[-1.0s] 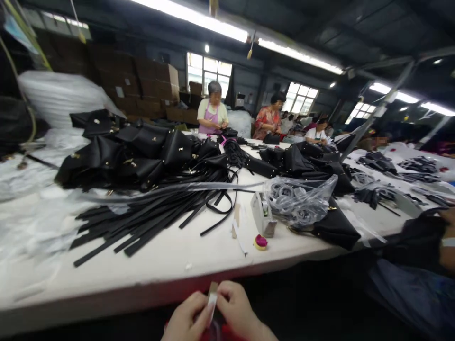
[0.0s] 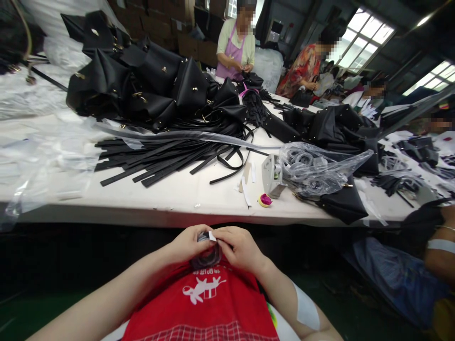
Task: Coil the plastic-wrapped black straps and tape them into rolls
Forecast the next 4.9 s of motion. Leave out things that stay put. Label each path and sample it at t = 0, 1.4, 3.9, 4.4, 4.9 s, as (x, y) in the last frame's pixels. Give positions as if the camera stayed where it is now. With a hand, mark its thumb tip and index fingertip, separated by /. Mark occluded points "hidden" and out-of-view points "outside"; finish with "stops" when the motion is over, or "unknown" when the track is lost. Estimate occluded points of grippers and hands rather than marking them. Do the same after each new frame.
plastic-wrapped black strap: (208, 254) (215, 231) hidden hidden hidden
plastic-wrapped black strap: (185, 137) (185, 137) (185, 132) (237, 198) (301, 198)
white paper strip: (212, 236) (219, 226) hidden hidden hidden
left hand: (217, 243)/(216, 238) (221, 220)/(222, 219) (175, 141)/(174, 134) unknown
right hand: (220, 243)/(209, 237) (281, 193)/(278, 200) (277, 179)/(276, 171) (253, 176)/(242, 181) (264, 151)/(263, 154)

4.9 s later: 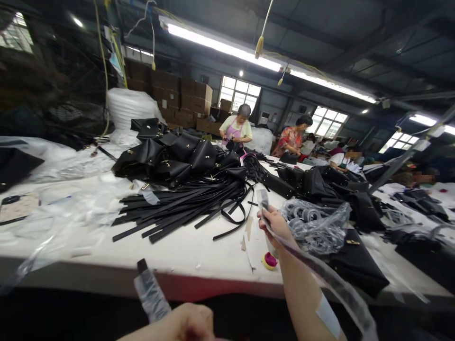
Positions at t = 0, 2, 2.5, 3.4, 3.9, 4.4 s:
plastic-wrapped black strap: (302, 256) (224, 237) (238, 248) (219, 270) (215, 262) (204, 258)
right hand: (262, 209)/(263, 211) (256, 268)/(243, 269) (244, 245)/(241, 262) (227, 287)/(217, 256) (223, 297)/(216, 302) (213, 270)/(214, 261)

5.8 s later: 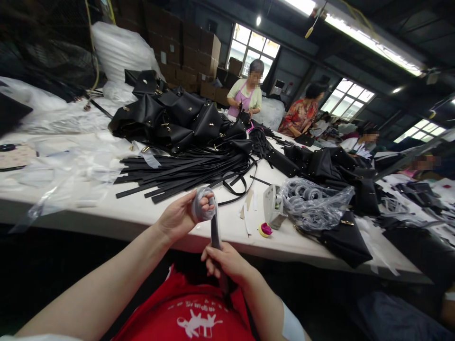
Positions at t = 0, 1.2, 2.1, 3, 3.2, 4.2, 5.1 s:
plastic-wrapped black strap: (205, 206) (203, 252) (192, 281) (193, 282) (191, 283) (193, 286) (197, 288)
white paper strip: (247, 221) (247, 221) (247, 209) (202, 261) (195, 270) (199, 265) (205, 259)
left hand: (201, 190)/(212, 195) (206, 223)/(205, 249) (203, 255)/(200, 263) (200, 264)/(201, 263) (199, 258)/(201, 263) (202, 261)/(205, 268) (208, 265)/(203, 274)
right hand: (206, 246)/(203, 259) (211, 244)/(207, 246) (250, 220)/(247, 219) (218, 263)/(210, 264) (213, 274)/(204, 269) (205, 259)/(207, 263) (209, 259)/(206, 263)

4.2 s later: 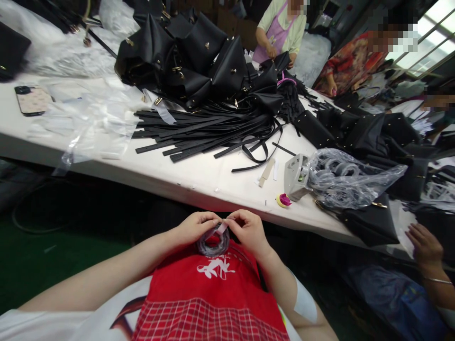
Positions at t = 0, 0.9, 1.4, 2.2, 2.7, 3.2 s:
plastic-wrapped black strap: (213, 242) (216, 244) (221, 248) (224, 226) (231, 227) (237, 228)
white paper strip: (221, 229) (228, 224) (230, 230) (239, 220) (245, 223) (250, 226)
left hand: (221, 222)/(223, 228) (227, 226)/(222, 233) (228, 234)/(224, 222) (235, 215)/(237, 214) unknown
right hand: (224, 221)/(226, 224) (228, 221)/(225, 224) (228, 230)/(225, 227) (233, 242)/(230, 216) (315, 178)/(309, 185) (307, 192)/(302, 198)

